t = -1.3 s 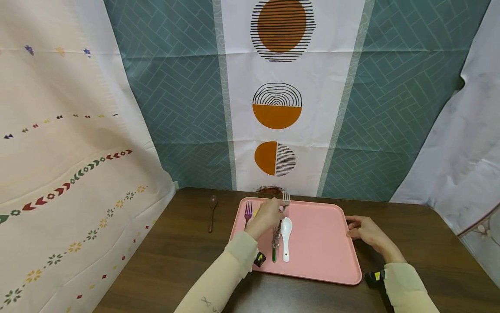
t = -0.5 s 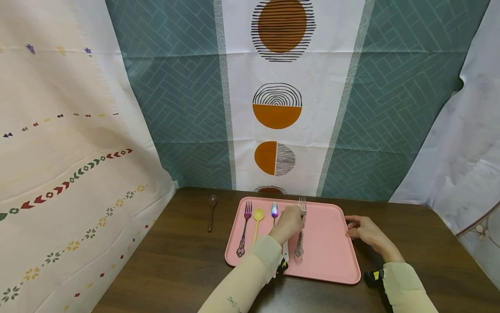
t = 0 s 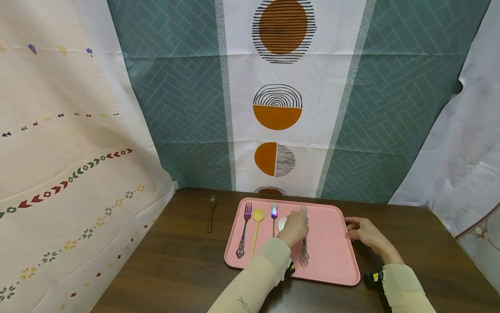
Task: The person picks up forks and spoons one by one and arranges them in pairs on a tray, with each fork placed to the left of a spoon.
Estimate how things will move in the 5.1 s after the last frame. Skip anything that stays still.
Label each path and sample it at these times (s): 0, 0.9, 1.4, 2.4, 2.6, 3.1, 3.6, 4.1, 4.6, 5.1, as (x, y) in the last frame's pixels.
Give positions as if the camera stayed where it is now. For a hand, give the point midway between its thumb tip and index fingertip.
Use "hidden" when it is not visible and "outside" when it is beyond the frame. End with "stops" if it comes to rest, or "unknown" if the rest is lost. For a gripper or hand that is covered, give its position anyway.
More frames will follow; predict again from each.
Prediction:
left hand: (301, 227) (302, 229) (303, 230) (282, 207) (275, 206) (249, 204) (225, 206) (214, 208) (210, 210) (210, 212)

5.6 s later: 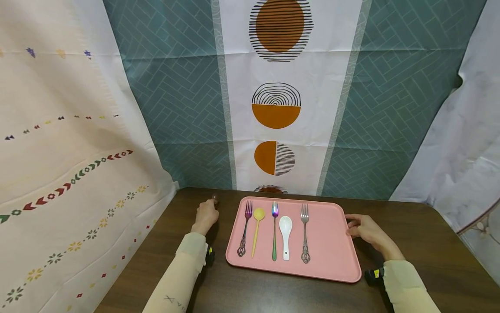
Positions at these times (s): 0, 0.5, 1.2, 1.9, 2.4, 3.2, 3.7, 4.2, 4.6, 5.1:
dark brown wooden spoon: (212, 212) (224, 208) (245, 204) (270, 207) (285, 210) (305, 216) (313, 222) (318, 231) (318, 236) (319, 238)
left hand: (213, 206) (228, 202) (245, 201) (271, 203) (287, 207) (306, 214) (314, 218) (320, 228) (320, 237) (319, 240)

